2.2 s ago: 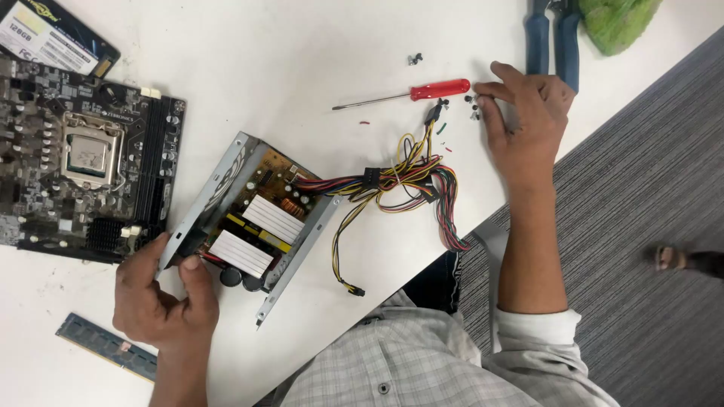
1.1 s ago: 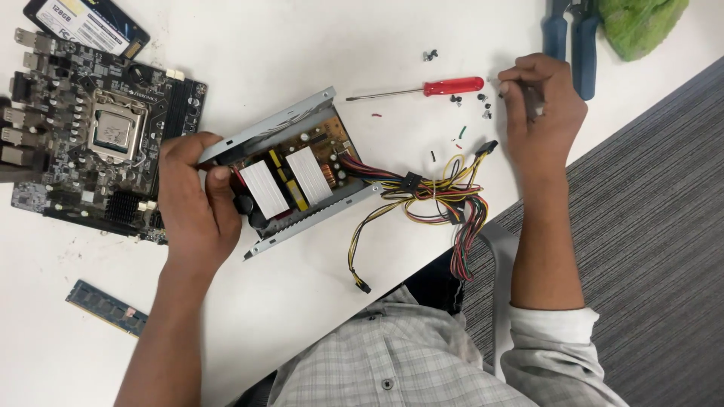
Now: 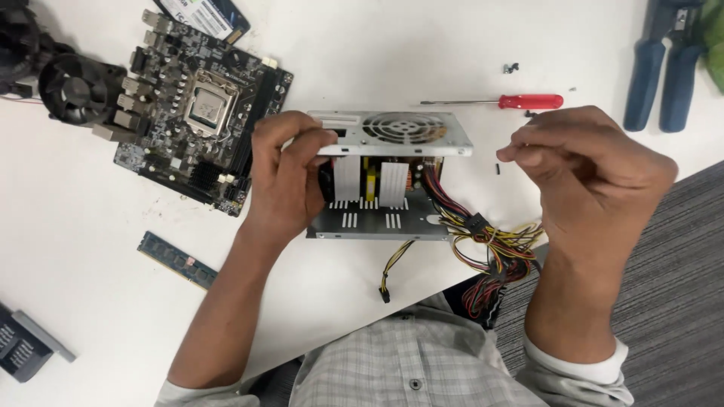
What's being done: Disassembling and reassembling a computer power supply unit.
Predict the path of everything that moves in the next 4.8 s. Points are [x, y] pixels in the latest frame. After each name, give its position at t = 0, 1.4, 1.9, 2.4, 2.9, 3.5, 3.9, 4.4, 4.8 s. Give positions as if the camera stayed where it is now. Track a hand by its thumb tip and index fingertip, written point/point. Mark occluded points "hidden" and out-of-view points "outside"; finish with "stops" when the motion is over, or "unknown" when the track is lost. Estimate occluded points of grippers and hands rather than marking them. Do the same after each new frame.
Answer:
grey power supply unit with cables: [385, 175] [409, 186] [416, 183] [416, 193] [404, 194] [377, 195] [372, 193] stops
left hand: [319, 146]/[329, 134] [367, 220]/[361, 219] [369, 240]/[344, 207] [359, 249]/[359, 225] [352, 234]/[355, 231] [330, 241]/[335, 239] [333, 242]/[335, 233] [329, 240]/[331, 235] [331, 248]/[331, 218]
right hand: [520, 135]/[528, 128] [400, 232]/[393, 226] [402, 229]/[396, 216] [404, 240]/[399, 231] [395, 247]/[387, 243] [445, 293]/[440, 296] [375, 210]/[380, 196] [382, 216]/[380, 207] [380, 216]/[374, 204]

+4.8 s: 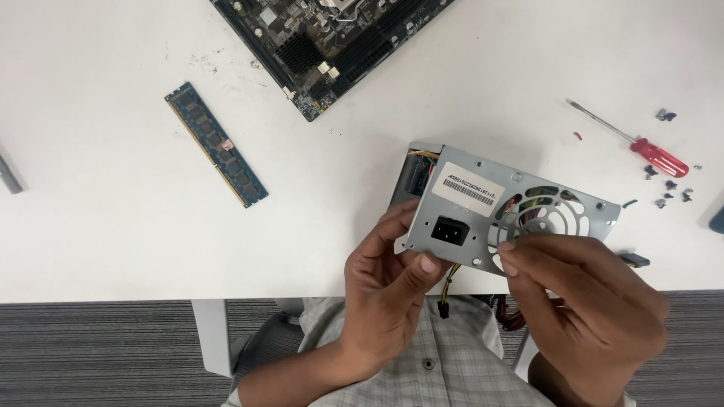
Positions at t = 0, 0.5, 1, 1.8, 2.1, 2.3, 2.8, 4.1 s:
grey power supply unit with cables: [506, 210] [487, 208] stops
small metal screw: hidden [472, 245] [457, 244] [456, 241] [455, 242] [452, 243] hidden hidden
left hand: [427, 256]/[426, 212] [425, 252]/[415, 212] [420, 240]/[423, 217] [423, 247]/[424, 214] stops
right hand: [511, 251]/[516, 237] [483, 249]/[486, 234] [470, 248]/[473, 231] [470, 248]/[478, 230] [466, 250]/[472, 232] [464, 254]/[467, 235] [461, 253]/[461, 234] [456, 262]/[461, 245]

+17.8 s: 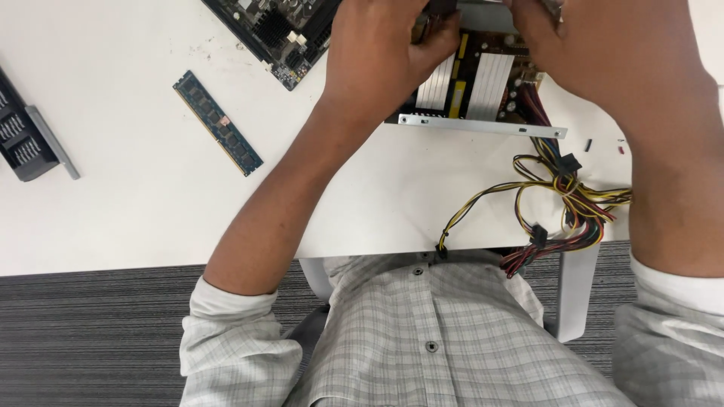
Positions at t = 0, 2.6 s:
grey power supply unit with cables: [481, 70] [503, 95]
left hand: [453, 20]/[441, 1] [448, 116]/[459, 99]

